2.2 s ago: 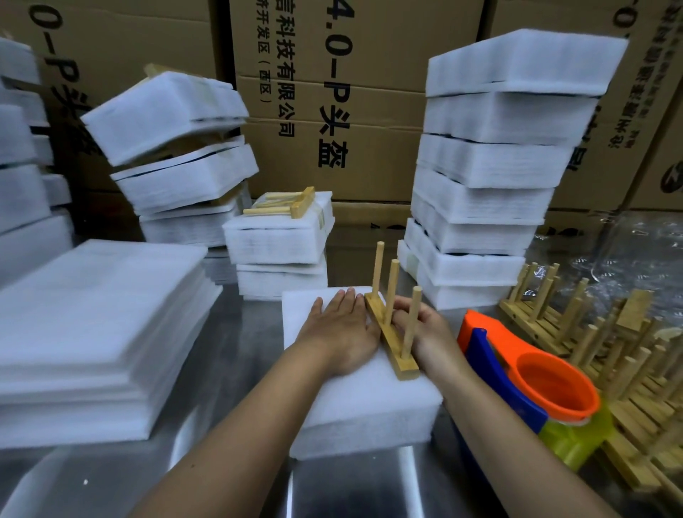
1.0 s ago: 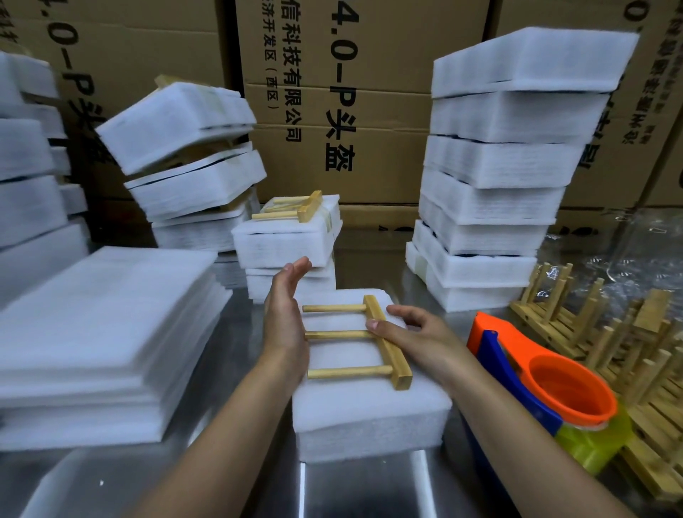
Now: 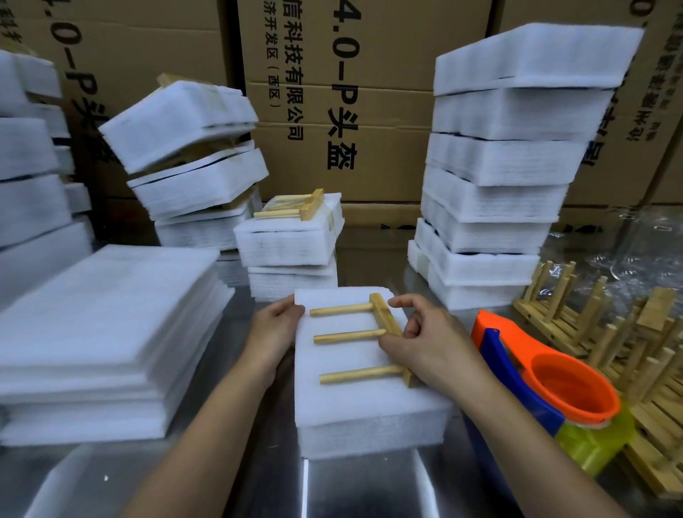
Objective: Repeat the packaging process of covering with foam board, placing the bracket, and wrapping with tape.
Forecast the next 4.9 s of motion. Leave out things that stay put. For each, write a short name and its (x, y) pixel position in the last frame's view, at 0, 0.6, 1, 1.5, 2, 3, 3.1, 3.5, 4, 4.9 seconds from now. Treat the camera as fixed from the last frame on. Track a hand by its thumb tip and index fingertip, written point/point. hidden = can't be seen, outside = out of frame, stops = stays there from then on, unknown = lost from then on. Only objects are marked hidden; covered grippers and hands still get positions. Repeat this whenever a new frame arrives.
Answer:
blue and orange tape dispenser: (555, 389) (518, 394) (521, 364) (420, 274) (388, 271) (376, 272) (375, 272) (376, 275) (372, 277) (463, 245)
left hand: (303, 303)/(313, 291) (301, 303)/(294, 288) (295, 285)/(278, 278) (316, 256)/(346, 268) (310, 273)/(327, 277) (303, 270)/(303, 281) (301, 268)/(306, 282) (299, 268)/(303, 287) (293, 260)/(300, 283) (245, 240)/(250, 258)
right hand: (382, 332)/(382, 303) (460, 330)/(491, 315) (525, 385)/(509, 347) (473, 275)/(468, 276) (444, 259)/(443, 252) (412, 308)/(425, 219) (411, 310)/(420, 222) (414, 312)/(419, 226) (413, 313)/(419, 228) (503, 270)/(508, 184)

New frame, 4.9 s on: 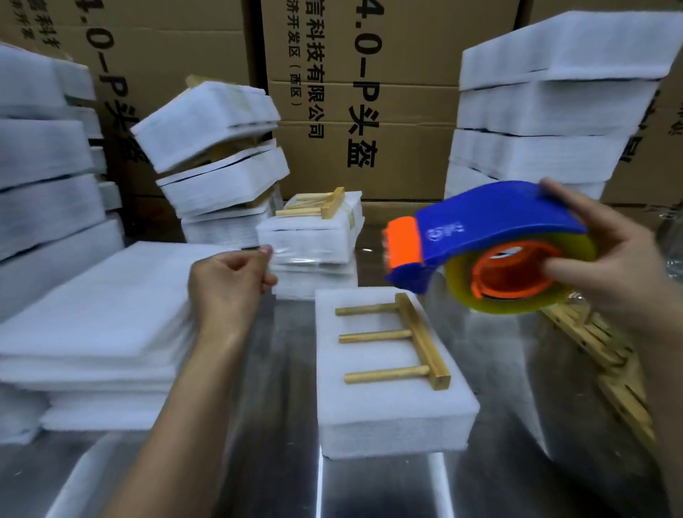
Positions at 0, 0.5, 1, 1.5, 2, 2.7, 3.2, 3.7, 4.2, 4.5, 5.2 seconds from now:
wooden three-peg bracket: (401, 340) (401, 340) (401, 340) (401, 340) (401, 340) (401, 340) (401, 340) (404, 341) (377, 342) (340, 340) (351, 344)
white foam block with cover: (392, 377) (392, 377) (392, 377) (392, 377) (392, 377) (392, 377) (392, 377) (402, 377) (366, 375) (322, 371) (327, 389)
blue and orange tape dispenser: (491, 246) (503, 285) (491, 322) (486, 338) (485, 339) (485, 339) (486, 340) (491, 341) (464, 344) (430, 344) (425, 345)
left hand: (269, 239)/(274, 257) (278, 304)/(273, 337) (303, 361)/(307, 361) (318, 363)/(310, 361) (316, 363)/(312, 349) (294, 334)/(297, 323) (314, 313)/(306, 338) (338, 309)/(329, 333) (309, 316)/(319, 330) (279, 316)/(293, 327) (331, 313)/(320, 286)
right hand: (534, 273)/(543, 183) (548, 300)/(538, 231) (531, 339)/(520, 279) (513, 364)/(513, 304) (510, 368)/(511, 309) (509, 368)/(511, 306) (509, 368)/(512, 306) (512, 372)/(515, 310) (484, 368)/(494, 305) (450, 368)/(467, 309) (449, 374)/(461, 305)

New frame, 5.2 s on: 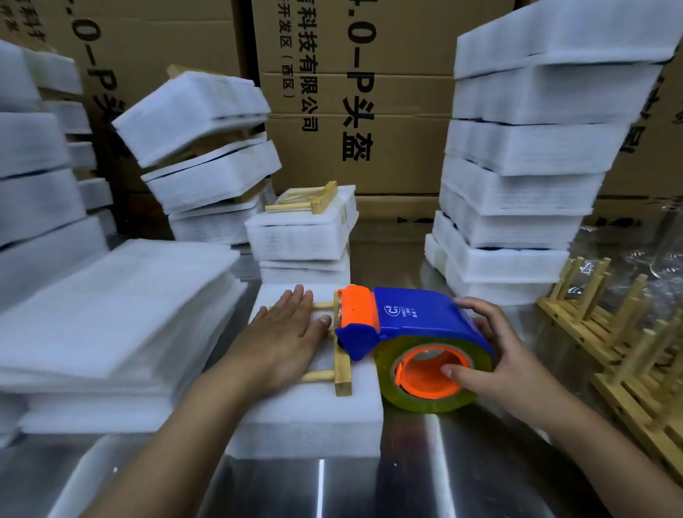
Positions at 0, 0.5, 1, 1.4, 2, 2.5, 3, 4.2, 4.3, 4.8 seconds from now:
blue and orange tape dispenser: (415, 343) (502, 341) (511, 330) (517, 326) (548, 330) (461, 352) (449, 353) (454, 356) (458, 360) (514, 348)
right hand: (441, 373)/(452, 302) (541, 367)/(531, 284) (559, 358)/(526, 271) (561, 355)/(528, 268) (598, 375)/(550, 282) (489, 358)/(437, 306) (452, 371)/(423, 303) (428, 316)/(415, 305) (440, 321)/(424, 306) (512, 325)/(496, 295)

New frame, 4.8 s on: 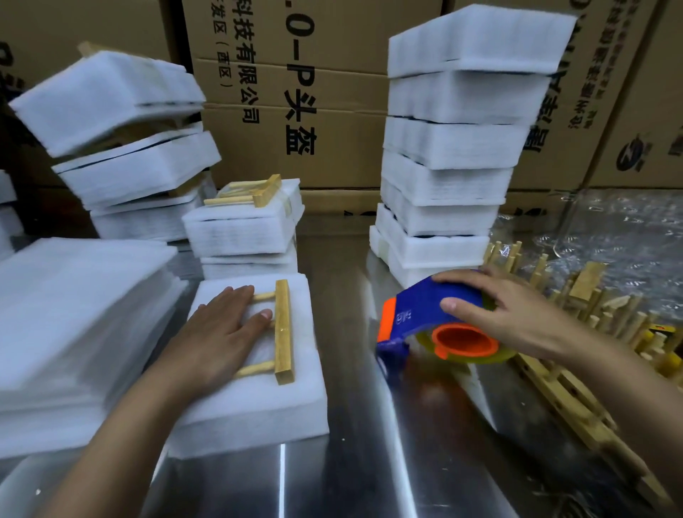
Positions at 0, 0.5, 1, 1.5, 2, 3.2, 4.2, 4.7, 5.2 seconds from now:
wooden three-peg bracket: (279, 331) (279, 331) (279, 331) (279, 331) (279, 331) (287, 334) (288, 333) (289, 333) (302, 273)
white foam block with cover: (254, 378) (254, 378) (254, 378) (254, 378) (254, 378) (267, 365) (272, 362) (276, 360) (289, 317)
blue and orange tape dispenser: (443, 323) (453, 328) (446, 331) (454, 335) stops
left hand: (264, 307)/(254, 279) (264, 307)/(254, 279) (266, 307)/(254, 280) (266, 307)/(253, 279) (235, 290)/(204, 277) (207, 297)/(246, 317) unknown
right hand: (438, 301)/(426, 277) (467, 362)/(451, 327) (431, 366)/(425, 344) (302, 272)/(289, 269) (317, 293)/(285, 308) (340, 292)/(307, 305) unknown

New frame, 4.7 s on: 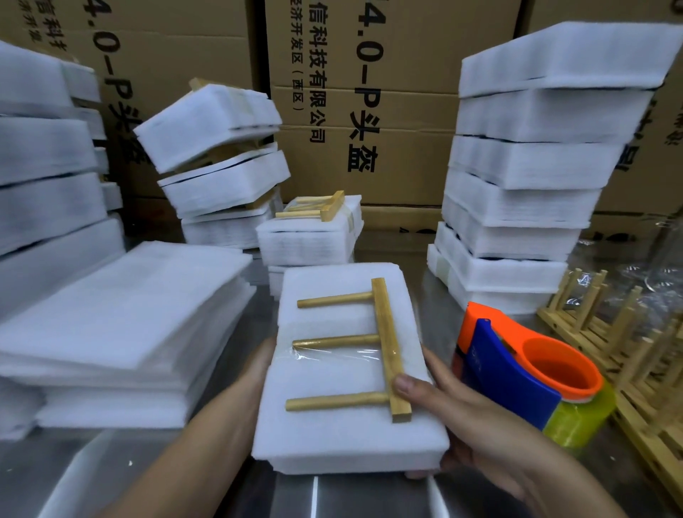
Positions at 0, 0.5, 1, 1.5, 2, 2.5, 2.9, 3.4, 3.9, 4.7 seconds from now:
wooden three-peg bracket: (366, 347) (384, 289) (337, 120) (304, 156) stops
white foam block with cover: (350, 372) (367, 331) (325, 152) (295, 186) (302, 187) stops
white foam tray with glass cups: (568, 58) (568, 58) (568, 58) (568, 58) (568, 58) (568, 58) (569, 63) (493, 51) (410, 390) (397, 413)
right hand: (399, 386)/(394, 335) (457, 383)/(411, 334) (344, 135)/(354, 145) (318, 157)/(327, 174) (404, 134)/(406, 127) (541, 98)/(560, 30) (557, 77)/(555, 16) (454, 112)/(419, 41) (351, 401)/(322, 398) (327, 374)/(338, 323)

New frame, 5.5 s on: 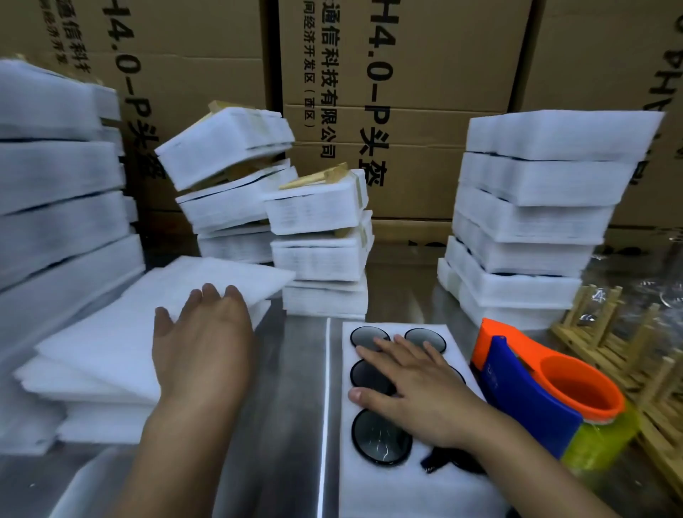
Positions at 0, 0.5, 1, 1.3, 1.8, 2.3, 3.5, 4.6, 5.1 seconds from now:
thin white foam sheet: (155, 315) (408, 312) (406, 342) (422, 376) (420, 387) (417, 395) stops
left hand: (226, 311)/(231, 293) (390, 363)/(392, 326) (339, 316)/(342, 308) (330, 319)/(336, 312) (377, 369)/(383, 352) (374, 368)/(358, 322) (381, 354)/(382, 309) (452, 375)/(421, 324) (451, 373)/(422, 324)
right hand: (351, 389)/(354, 340) (432, 303)/(437, 286) (460, 308)/(462, 298) (452, 329)/(449, 299) (447, 332)/(448, 297) (436, 339)/(420, 314) (383, 405)/(384, 339) (623, 369)/(627, 348) (671, 355)/(639, 338)

